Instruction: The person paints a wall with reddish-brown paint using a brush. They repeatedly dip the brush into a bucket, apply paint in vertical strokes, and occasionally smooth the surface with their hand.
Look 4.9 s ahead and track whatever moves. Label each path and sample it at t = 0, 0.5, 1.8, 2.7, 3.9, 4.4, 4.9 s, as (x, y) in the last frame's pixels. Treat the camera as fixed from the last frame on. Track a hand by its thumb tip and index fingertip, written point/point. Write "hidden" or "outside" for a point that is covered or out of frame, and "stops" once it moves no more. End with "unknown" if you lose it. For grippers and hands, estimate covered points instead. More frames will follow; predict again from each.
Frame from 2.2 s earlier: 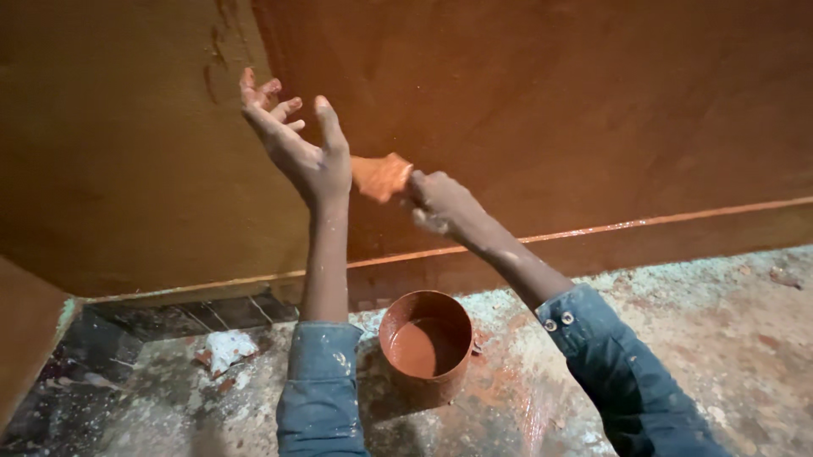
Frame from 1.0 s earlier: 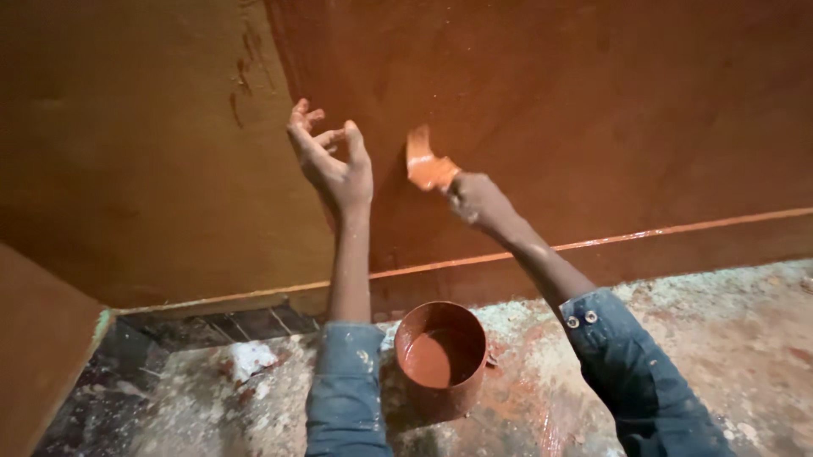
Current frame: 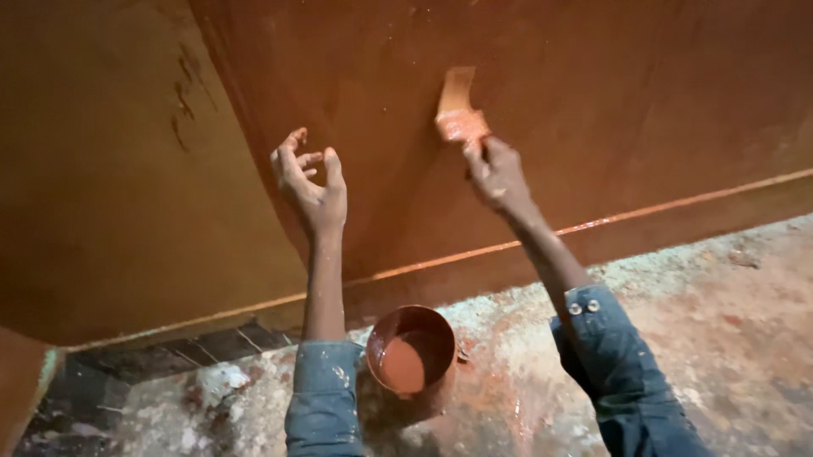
paint-covered flat paintbrush: (461, 123) (414, 264) (434, 359) (362, 61) (381, 139) (447, 287) (419, 361)
left hand: (328, 154)/(303, 134) (379, 197)/(368, 166) (393, 284)/(382, 250) (334, 114)/(276, 82) (318, 121)/(253, 97) (386, 297)/(369, 256) (384, 324)/(369, 308)
right hand: (467, 144)/(472, 159) (435, 275)/(433, 272) (442, 365)/(444, 365) (392, 102)/(387, 72) (401, 181)/(401, 154) (450, 282)/(452, 276) (428, 375)/(413, 366)

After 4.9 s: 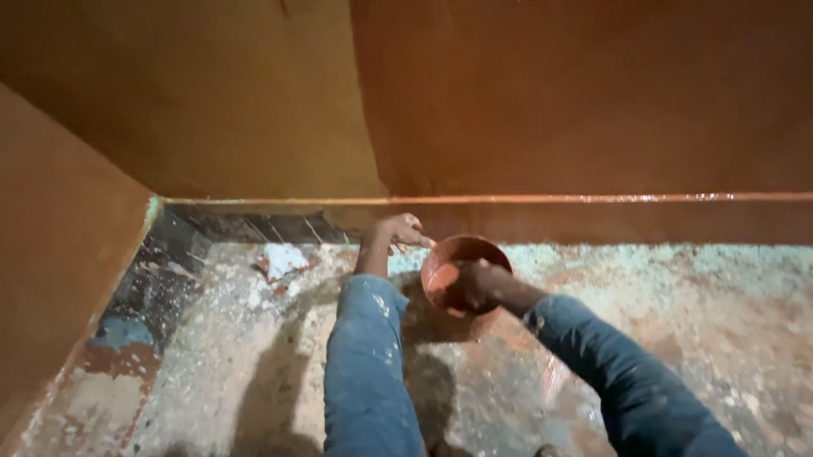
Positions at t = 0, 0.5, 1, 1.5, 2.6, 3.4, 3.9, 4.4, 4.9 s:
paint-covered flat paintbrush: (456, 291) (459, 269) (494, 82) outside hidden outside hidden hidden hidden
left hand: (433, 248)/(420, 230) (444, 202)/(436, 168) (414, 84)/(359, 8) outside unknown
right hand: (462, 306)/(449, 294) (477, 260)/(471, 251) (556, 89)/(553, 102) outside unknown

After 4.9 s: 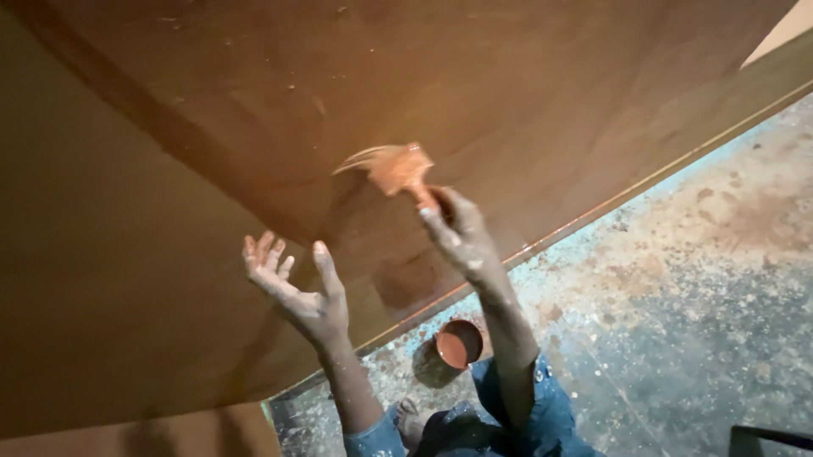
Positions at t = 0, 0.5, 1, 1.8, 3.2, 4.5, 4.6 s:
paint-covered flat paintbrush: (400, 170) (498, 144) (243, 224) (573, 118) (429, 182) (298, 278) (310, 258)
left hand: (319, 244)/(248, 241) (335, 268)/(280, 259) (324, 281)/(274, 269) (371, 241)/(334, 229) (330, 271)/(290, 278) (268, 322)/(228, 330) (270, 319)/(232, 327)
right hand: (421, 208)/(421, 192) (495, 183)/(483, 177) (291, 269)/(282, 255) (557, 149)/(546, 144) (451, 223)/(448, 208) (336, 293)/(336, 294) (348, 280)/(346, 275)

